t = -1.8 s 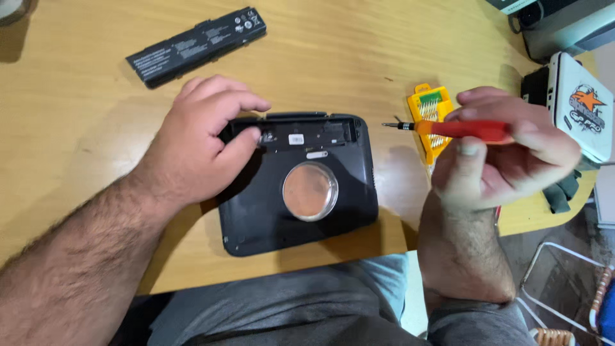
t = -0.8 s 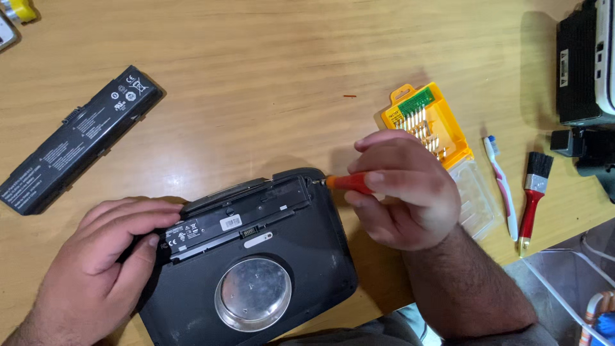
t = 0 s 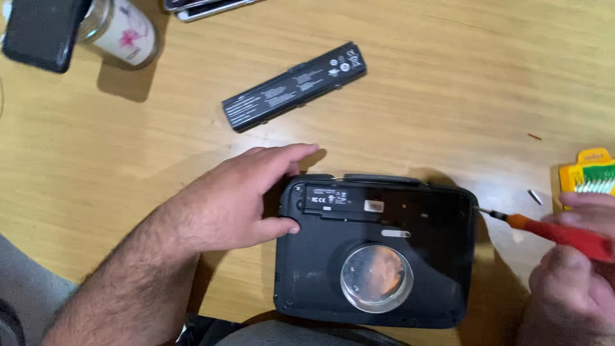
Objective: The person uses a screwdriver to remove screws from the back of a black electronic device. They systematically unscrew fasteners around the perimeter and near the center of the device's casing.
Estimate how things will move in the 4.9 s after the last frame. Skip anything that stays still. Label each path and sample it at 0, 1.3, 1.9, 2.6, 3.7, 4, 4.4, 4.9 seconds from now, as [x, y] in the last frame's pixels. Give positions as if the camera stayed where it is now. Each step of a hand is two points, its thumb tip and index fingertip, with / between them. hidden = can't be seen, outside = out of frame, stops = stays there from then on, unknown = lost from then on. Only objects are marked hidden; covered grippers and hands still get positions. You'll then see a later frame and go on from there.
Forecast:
red and orange screwdriver: [557, 233] outside [565, 225] [526, 229] [503, 221] [502, 227] [507, 230] [503, 226]
black netbook: [375, 250] [361, 248] [363, 247] [369, 254] stops
left hand: [295, 237]/[319, 150] [298, 227]/[319, 179] [296, 231]/[318, 185] [303, 230]/[322, 183] stops
right hand: [575, 240]/[555, 222] outside [542, 234]/[608, 233] [517, 251]/[524, 238] [493, 247]/[508, 228] [473, 245]/[516, 240] [478, 243]/[521, 242] [494, 238]/[528, 247]

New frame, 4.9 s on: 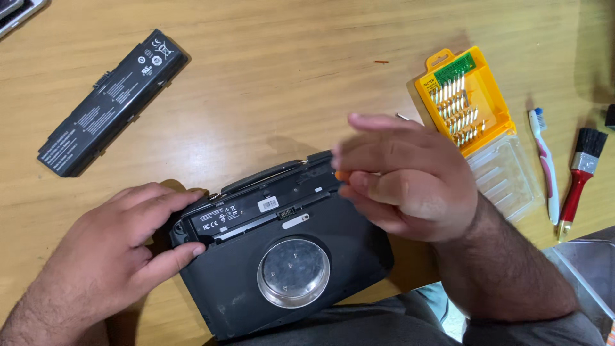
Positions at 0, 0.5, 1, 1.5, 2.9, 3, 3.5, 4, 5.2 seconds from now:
red and orange screwdriver: [343, 176] [346, 174] [344, 170] [340, 178] [344, 172] [347, 177] [351, 187] [348, 191] [346, 179]
right hand: [343, 190]/[365, 188] [332, 200]/[369, 179] [351, 167]/[358, 170] [335, 191]/[353, 187] [337, 185]/[355, 168] [348, 186]/[362, 179] [334, 208]/[364, 192] [330, 215]/[355, 191] [332, 209]/[354, 182]

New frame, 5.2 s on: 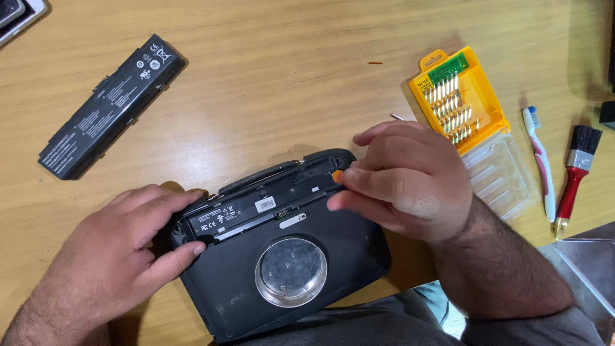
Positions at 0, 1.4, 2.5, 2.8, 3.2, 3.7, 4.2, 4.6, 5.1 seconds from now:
red and orange screwdriver: [340, 177] [352, 172] [353, 172] [359, 175] [354, 171] [356, 170] [361, 164] [364, 168] [264, 234]
black netbook: [283, 239] [282, 237] [286, 245] [293, 244] [310, 238] [303, 239] [303, 237] [302, 238] [287, 236]
left hand: [199, 248]/[199, 195] [200, 246]/[198, 195] [208, 246]/[203, 192] [211, 244]/[205, 194] [235, 242]/[217, 195] [228, 240]/[211, 202] [227, 240]/[204, 211] [225, 240]/[202, 211] [170, 261]/[184, 234]
right hand: [327, 207]/[348, 179] [337, 192]/[373, 176] [346, 191]/[377, 181] [363, 188]/[398, 192] [365, 174]/[384, 176] [366, 170]/[390, 179] [367, 160]/[386, 149] [381, 164]/[397, 156] [280, 238]/[281, 232]

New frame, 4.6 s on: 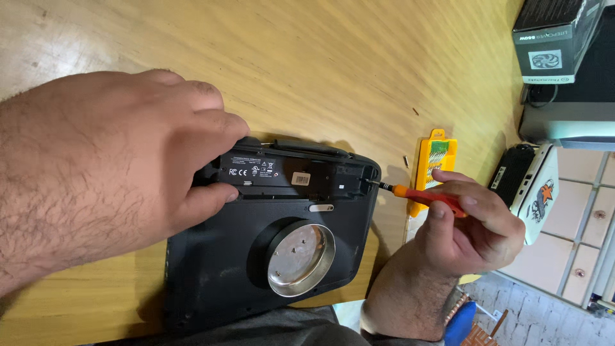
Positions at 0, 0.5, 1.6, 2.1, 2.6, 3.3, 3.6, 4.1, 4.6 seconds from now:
red and orange screwdriver: [421, 196] [388, 223] [374, 149] [413, 244] [458, 285] [484, 256] [487, 254] [492, 249] [486, 245]
black netbook: [272, 227] [287, 221] [279, 217] [283, 212] [301, 218] stops
tiny screw: [366, 181] hidden [302, 181] [336, 260] hidden hidden hidden hidden hidden
left hand: [225, 198]/[206, 148] [200, 199]/[217, 171] [210, 190]/[212, 150] [228, 179]/[271, 135] [360, 269]/[346, 264] [316, 267]/[311, 275] [288, 247]/[290, 263] [274, 249]/[285, 255] [291, 242]/[308, 243]
right hand: [442, 201]/[466, 202] [403, 234]/[450, 234] [425, 129]/[438, 117] [447, 246]/[469, 235] [486, 299]/[514, 282] [508, 255]/[530, 247] [508, 245]/[529, 237] [508, 233]/[530, 231] [500, 229]/[526, 226]

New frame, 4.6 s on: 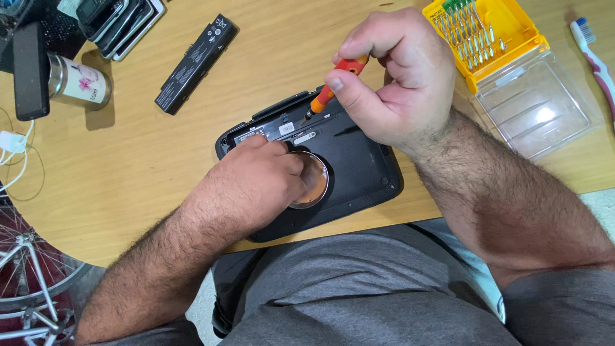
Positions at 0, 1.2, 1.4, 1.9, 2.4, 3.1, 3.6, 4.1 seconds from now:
red and orange screwdriver: [330, 90] [332, 111] [320, 126] [313, 131] [312, 133] [312, 124] [324, 110] [350, 67]
left hand: [287, 178]/[302, 175] [275, 148]/[276, 152] [288, 149]/[286, 156] [284, 149]/[286, 157] [288, 153]/[287, 157] [282, 148]/[281, 152] [282, 146]/[288, 120] [260, 128]/[253, 112]
right hand: [332, 70]/[354, 47] [339, 105]/[361, 78] [326, 134]/[339, 111] [320, 138]/[331, 117] [311, 146]/[324, 122] [310, 144]/[315, 95] [322, 125]/[330, 81] [343, 73]/[355, 41]

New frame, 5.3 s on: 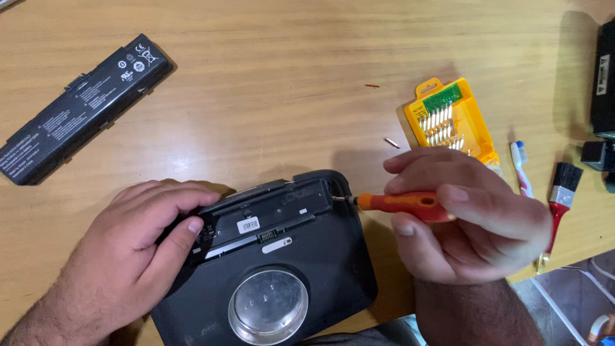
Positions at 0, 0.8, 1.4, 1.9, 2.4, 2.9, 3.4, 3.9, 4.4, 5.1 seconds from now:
red and orange screwdriver: [399, 204] [381, 223] [132, 275] [156, 263] [157, 253] [149, 257] [128, 275] [127, 272] [118, 276] [118, 285]
left hand: [200, 220]/[218, 198] [163, 227]/[190, 200] [148, 232]/[176, 214] [152, 233]/[175, 219] [144, 232]/[171, 220] [144, 235]/[172, 221] [143, 235]/[171, 223] [176, 279]/[153, 246] [154, 265]/[166, 250] [152, 273]/[172, 260]
right hand: [397, 213]/[449, 188] [398, 236]/[431, 208] [141, 279]/[113, 264] [151, 278]/[136, 254] [151, 264]/[145, 238] [142, 265]/[133, 244] [141, 280]/[110, 265] [130, 292]/[116, 262] [128, 279]/[109, 268] [134, 309]/[117, 292]

